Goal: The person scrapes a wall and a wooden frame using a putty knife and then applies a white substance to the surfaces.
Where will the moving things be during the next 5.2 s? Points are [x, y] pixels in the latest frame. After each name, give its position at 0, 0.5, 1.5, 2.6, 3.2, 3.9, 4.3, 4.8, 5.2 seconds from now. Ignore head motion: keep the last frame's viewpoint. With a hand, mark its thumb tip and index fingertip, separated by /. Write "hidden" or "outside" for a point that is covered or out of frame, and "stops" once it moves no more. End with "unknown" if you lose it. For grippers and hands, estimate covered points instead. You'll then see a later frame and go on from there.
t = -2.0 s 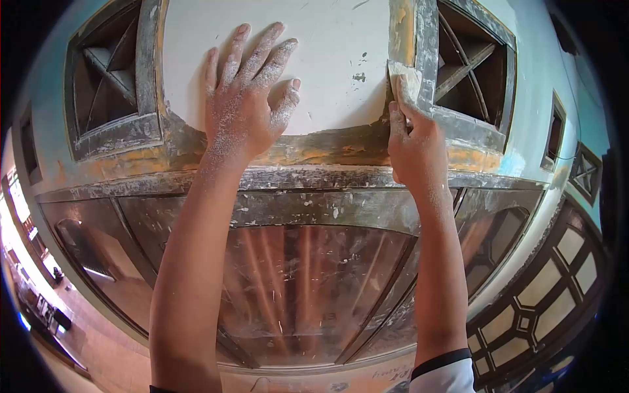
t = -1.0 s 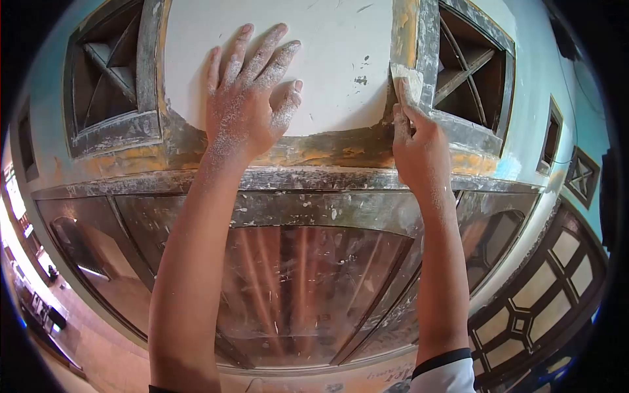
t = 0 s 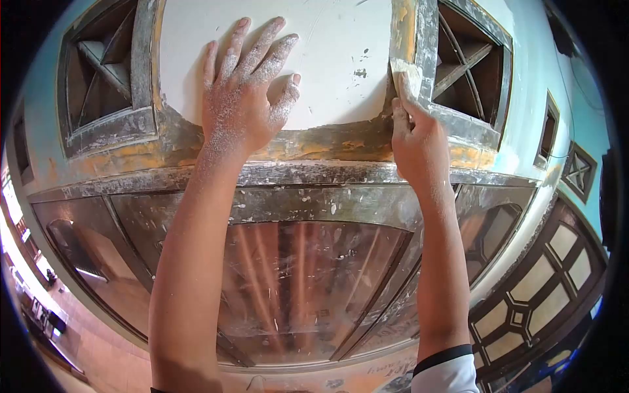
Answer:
putty knife with yellow handle: [406, 96] [403, 124] [395, 159] [359, 175] [350, 173] [354, 169] [346, 170] [354, 166] [356, 164]
left hand: [290, 77]/[293, 38] [290, 77]/[294, 37] [260, 113]/[266, 68] stops
right hand: [396, 109]/[393, 107] [394, 135]/[393, 132] [381, 167]/[385, 147] [347, 176]/[370, 151] [338, 170]/[362, 150] [334, 163]/[362, 147] [336, 158]/[363, 143] stops

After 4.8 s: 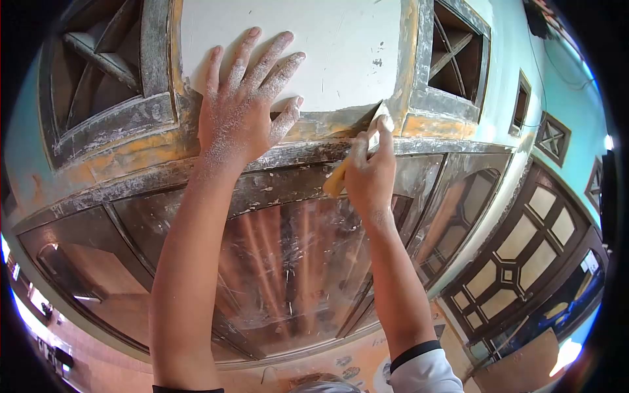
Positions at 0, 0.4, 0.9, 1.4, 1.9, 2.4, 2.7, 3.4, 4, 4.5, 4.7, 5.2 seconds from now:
putty knife with yellow handle: [370, 142] [372, 141] [374, 140] [370, 143] [377, 140] [387, 132] [391, 128] [393, 131] [394, 125] [396, 112] [398, 114] [402, 100]
left hand: [291, 97]/[298, 53] [292, 98]/[299, 54] [292, 96]/[298, 54] [290, 97]/[298, 54] [289, 95]/[296, 54] [311, 46]/[317, 9] [313, 33]/outside [304, 35]/[309, 0] stops
right hand: [362, 134]/[381, 119] [361, 134]/[378, 121] [362, 135]/[381, 120] [360, 137]/[377, 122] [371, 132]/[390, 112] [376, 131]/[393, 103] [381, 130]/[394, 103] [383, 132]/[394, 104] [384, 125]/[393, 99] [388, 114]/[394, 91] [389, 116]/[396, 91] [392, 98]/[398, 77]

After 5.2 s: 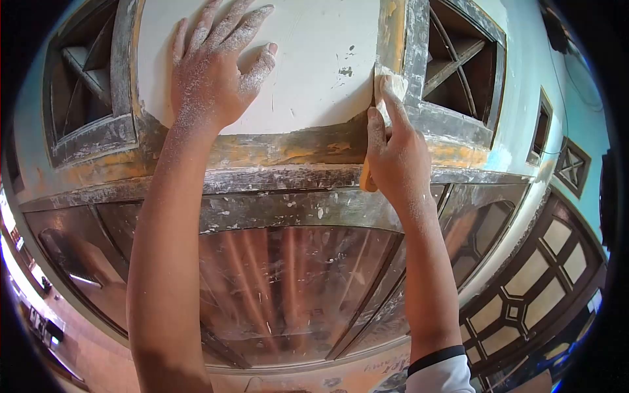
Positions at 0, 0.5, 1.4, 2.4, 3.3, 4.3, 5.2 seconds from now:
putty knife with yellow handle: [385, 118] [388, 104] [393, 79] [397, 63] [397, 39] [398, 24] [400, 13]
left hand: [258, 53]/[254, 9] [268, 47]/[271, 7] [248, 28]/outside [251, 24]/outside [240, 8]/outside [234, 0]/outside [234, 2]/outside
right hand: [371, 116]/[382, 90] [376, 104]/[385, 76] [379, 74]/[388, 53] [383, 55]/[389, 35] [383, 27]/[392, 10] [383, 16]/[393, 3] [384, 4]/outside

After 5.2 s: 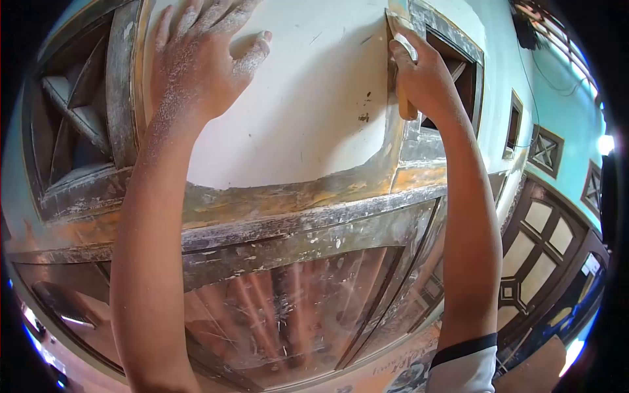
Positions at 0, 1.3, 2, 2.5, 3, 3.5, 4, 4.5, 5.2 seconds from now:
putty knife with yellow handle: [404, 53] [399, 27] [396, 18] [395, 25] [407, 132] [393, 184] [390, 185] [388, 177] [373, 178]
left hand: [258, 40]/outside [251, 36]/outside [244, 31]/outside [242, 30]/outside [231, 48]/[235, 9] [229, 64]/[233, 18] [229, 68]/[233, 22] [226, 90]/[227, 41] [240, 128]/[234, 73]
right hand: [393, 46]/[396, 29] [396, 22]/[392, 5] [392, 16]/outside [387, 17]/[389, 3] [401, 135]/[395, 103] [385, 194]/[385, 159] [382, 196]/[383, 162] [377, 185]/[381, 150] [362, 186]/[363, 150]

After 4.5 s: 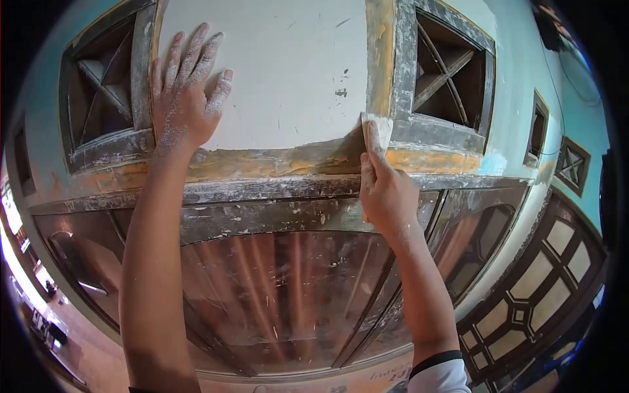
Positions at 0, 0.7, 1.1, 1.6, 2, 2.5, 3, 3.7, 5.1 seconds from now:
putty knife with yellow handle: [374, 155] [357, 154] [363, 157] [356, 162] [355, 149] [354, 168] [353, 150] [354, 151] [350, 130]
left hand: [220, 72]/[219, 34] [230, 101]/[224, 58] [232, 109]/[225, 64] unknown
right hand: [363, 162]/[368, 128] [345, 162]/[348, 127] [359, 171]/[362, 140] [353, 182]/[352, 144] [353, 163]/[354, 128] [352, 188]/[350, 150] [349, 174]/[350, 134] [349, 169]/[352, 130] [341, 150]/[350, 107]

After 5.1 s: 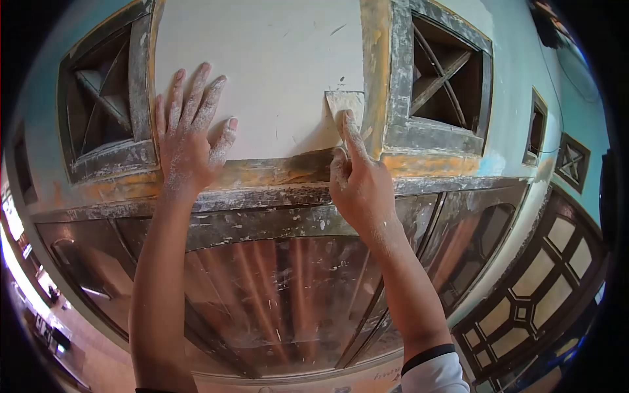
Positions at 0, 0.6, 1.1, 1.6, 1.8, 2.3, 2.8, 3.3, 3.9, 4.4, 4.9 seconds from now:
putty knife with yellow handle: [347, 138] [352, 109] [353, 91] [354, 82] [357, 48] [356, 36] [356, 11] [357, 8] [358, 29] [357, 81] [348, 157]
left hand: [225, 120]/[220, 78] [224, 121]/[218, 77] [227, 57]/[227, 19] [227, 58]/[225, 21] [227, 59]/[227, 21] [226, 60]/[224, 22] [226, 60]/[225, 21] [228, 61]/[225, 23] [223, 63]/[215, 24] [230, 63]/[229, 24] [246, 131]/[232, 85]
right hand: [339, 158]/[347, 114] [344, 129]/[350, 89] [345, 104]/[351, 70] [347, 91]/[351, 66] [351, 56]/[355, 37] [349, 43]/[351, 24] [346, 14]/outside [346, 15]/outside [348, 32]/[351, 11] [351, 93]/[354, 64] [340, 171]/[345, 127]

